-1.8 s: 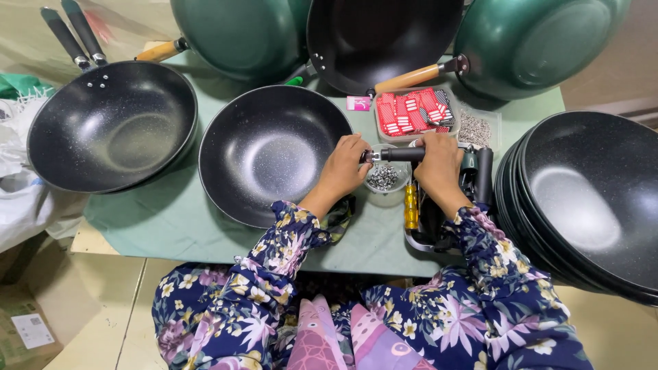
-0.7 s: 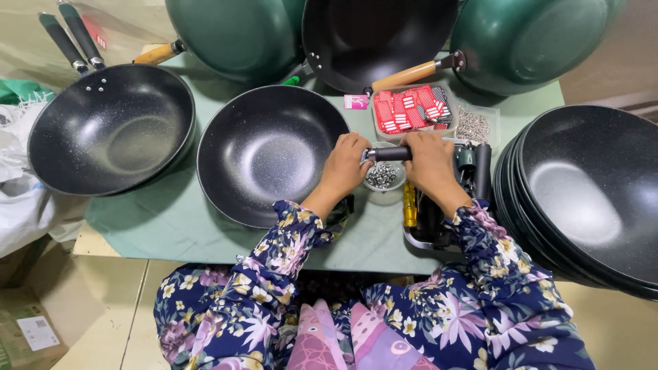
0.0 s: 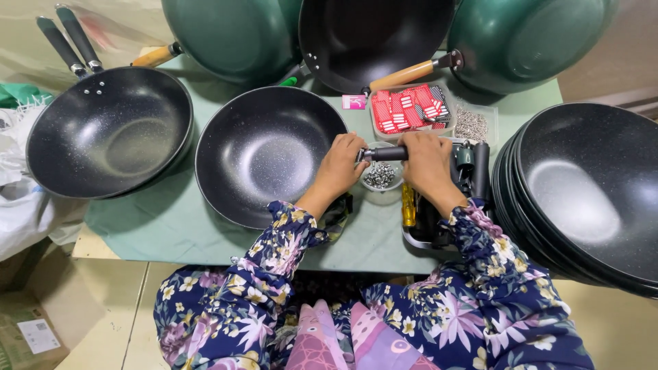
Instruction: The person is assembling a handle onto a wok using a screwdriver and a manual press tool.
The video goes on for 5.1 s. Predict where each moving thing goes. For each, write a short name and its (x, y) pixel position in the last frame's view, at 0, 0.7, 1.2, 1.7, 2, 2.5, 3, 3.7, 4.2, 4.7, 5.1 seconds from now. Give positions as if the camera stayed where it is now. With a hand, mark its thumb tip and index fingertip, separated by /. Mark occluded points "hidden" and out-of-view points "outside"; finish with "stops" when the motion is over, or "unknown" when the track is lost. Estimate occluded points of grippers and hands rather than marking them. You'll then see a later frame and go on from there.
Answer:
black cylindrical handle grip: (396, 153) (397, 153) (392, 155) (395, 154) (393, 155) (393, 155) (394, 154) (392, 155) (395, 155) (399, 154) (410, 158)
left hand: (366, 164)/(365, 149) (368, 165)/(366, 148) (362, 164)/(363, 148) (364, 164)/(364, 149) (362, 164)/(363, 148) (365, 165)/(366, 148) (367, 164)/(368, 149) (363, 164)/(364, 149) (368, 165)/(368, 149) (369, 170)/(368, 145) (388, 184)/(390, 167)
right hand: (406, 164)/(401, 145) (410, 163)/(403, 146) (400, 167)/(394, 149) (406, 164)/(399, 147) (402, 167)/(394, 149) (401, 165)/(394, 149) (408, 163)/(401, 146) (400, 165)/(392, 149) (402, 164)/(393, 147) (401, 165)/(400, 138) (446, 149)/(444, 136)

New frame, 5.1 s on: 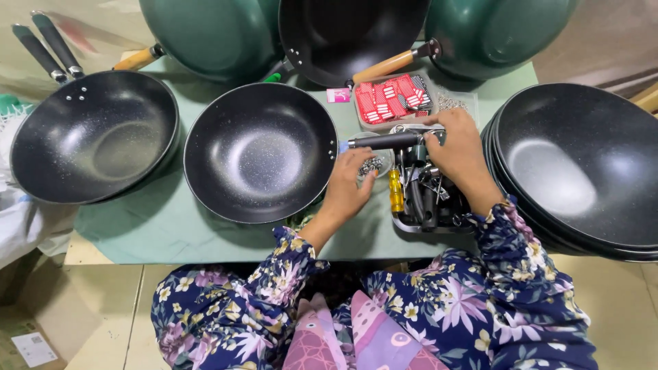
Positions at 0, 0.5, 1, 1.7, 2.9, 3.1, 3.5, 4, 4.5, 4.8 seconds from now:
dark green handle end cap: (419, 153) (419, 153) (419, 153) (415, 156) (438, 129) (427, 129) (355, 174) (334, 179) (326, 177) (308, 169)
long metal bolt with hanging loop: hidden hidden hidden hidden (409, 165) (395, 166) (382, 147) (368, 164) (355, 169) (344, 166)
left hand: (374, 173)/(375, 157) (397, 200)/(395, 182) (400, 203)/(397, 184) (401, 203)/(397, 185) (386, 195)/(392, 185) (376, 192)/(379, 181) (347, 184)/(352, 180) (323, 184)/(328, 180) (323, 179)/(317, 177) (312, 172)/(293, 164)
right hand: (428, 136)/(425, 124) (417, 166)/(416, 164) (452, 147)/(441, 143) (420, 163)/(422, 144) (428, 140)/(446, 107) (415, 142)/(434, 110) (369, 168)/(373, 148) (405, 149)/(397, 139) (396, 158)/(390, 154) (393, 168)/(383, 163)

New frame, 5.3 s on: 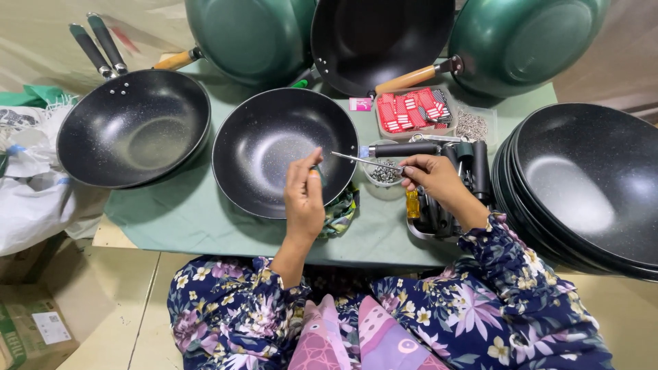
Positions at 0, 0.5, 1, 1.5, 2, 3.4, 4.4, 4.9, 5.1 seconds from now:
dark green handle end cap: (318, 173) (323, 189) (349, 208) (325, 186) (333, 189) (335, 198) (317, 188) (336, 188) (333, 188)
long metal bolt with hanging loop: (370, 162) (371, 160) (388, 171) (373, 161) (359, 170) (381, 161) (353, 170) stops
left hand: (312, 173)/(318, 150) (325, 181)/(328, 157) (351, 203)/(360, 191) (326, 188)/(329, 168) (335, 189)/(330, 153) (340, 198)/(341, 175) (320, 183)/(319, 155) (340, 187)/(336, 152) (338, 184)/(327, 148)
right hand: (407, 170)/(400, 166) (422, 157)/(413, 150) (427, 140)/(424, 132) (423, 153)/(417, 145) (386, 182)/(379, 179) (426, 140)/(422, 132) (394, 183)/(383, 178) (382, 187)/(374, 183) (382, 187)/(374, 182)

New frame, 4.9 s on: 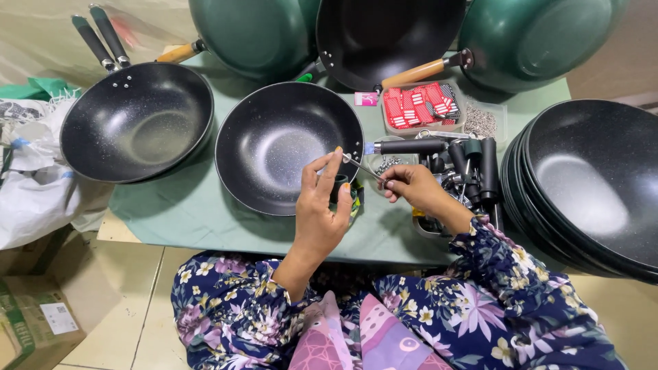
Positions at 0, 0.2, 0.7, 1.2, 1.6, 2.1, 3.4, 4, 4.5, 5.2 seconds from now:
dark green handle end cap: (339, 187) (336, 186) (303, 163) (302, 163) (335, 173) (370, 184) (377, 160) (354, 168) (324, 155) (380, 162)
long metal bolt with hanging loop: (364, 169) (362, 166) (359, 167) (351, 173) (349, 179) (352, 171) (379, 159) (388, 155) (359, 159) (356, 157)
left hand: (344, 185)/(340, 149) (342, 182)/(330, 145) (290, 161)/(299, 149) (293, 163)/(294, 150) (352, 185)/(307, 151) (329, 179)/(309, 152) (337, 186)/(338, 170) (341, 190)/(344, 173) (317, 179)/(314, 155) (321, 179)/(317, 149)
right hand: (387, 185)/(379, 180) (387, 184)/(378, 179) (393, 181)/(384, 177) (392, 184)/(384, 179) (382, 188)/(374, 185) (383, 189)/(374, 185) (422, 140)/(423, 132) (430, 137)/(426, 129) (398, 166)/(390, 159) (395, 164)/(389, 159)

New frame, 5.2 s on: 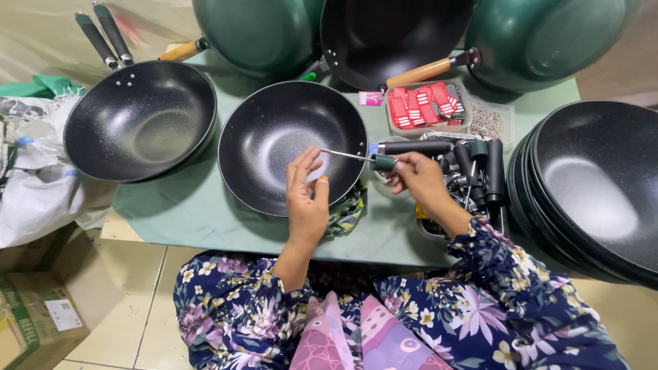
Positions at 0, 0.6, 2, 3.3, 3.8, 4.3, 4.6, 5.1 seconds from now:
dark green handle end cap: (383, 162) (359, 168) (377, 170) (350, 168) (335, 156) (382, 169) (393, 160) (399, 150)
long metal bolt with hanging loop: (359, 157) (394, 157) (357, 162) (387, 157) (365, 160) (361, 162) (365, 158) (377, 152)
left hand: (324, 180)/(320, 150) (351, 194)/(354, 173) (326, 182)/(318, 149) (338, 189)/(339, 170) (327, 183)/(321, 152) (330, 185)/(325, 152) (324, 183)/(320, 155) (332, 183)/(331, 161)
right hand: (399, 165)/(393, 159) (437, 137)/(437, 129) (388, 173)/(381, 170) (436, 137)/(424, 129) (406, 161)/(395, 159) (396, 166)/(386, 167) (410, 155)/(401, 151) (430, 138)/(423, 133)

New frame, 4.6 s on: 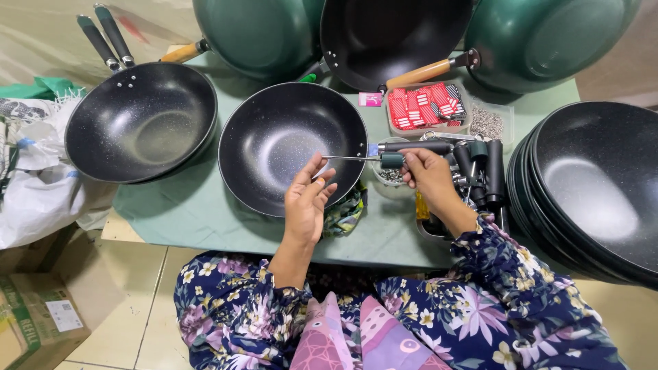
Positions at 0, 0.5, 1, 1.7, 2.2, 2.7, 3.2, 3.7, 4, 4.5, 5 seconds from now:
dark green handle end cap: (392, 160) (397, 150) (351, 169) (335, 158) (378, 175) (384, 163) (374, 158) (345, 164) (331, 157) (351, 160) (420, 145)
long metal bolt with hanging loop: (364, 158) (376, 153) (389, 157) (361, 165) (356, 166) (360, 160) (383, 156) (381, 156) (367, 157) (360, 164) (390, 150)
left hand: (322, 183)/(319, 156) (331, 183)/(329, 162) (342, 190)/(345, 172) (322, 182)/(319, 153) (322, 182)/(321, 154) (321, 183)/(313, 154) (337, 188)/(337, 165) (334, 186)/(334, 167) (323, 181)/(319, 156) (325, 184)/(322, 153) (348, 184)/(346, 152)
right hand: (409, 156)/(400, 151) (429, 138)/(421, 133) (433, 135)/(428, 126) (397, 174)/(387, 169) (388, 177)/(378, 170) (401, 162)/(396, 152) (429, 139)/(425, 131) (430, 138)/(425, 131) (411, 157)/(404, 152) (393, 169)/(383, 168) (440, 139)/(436, 133)

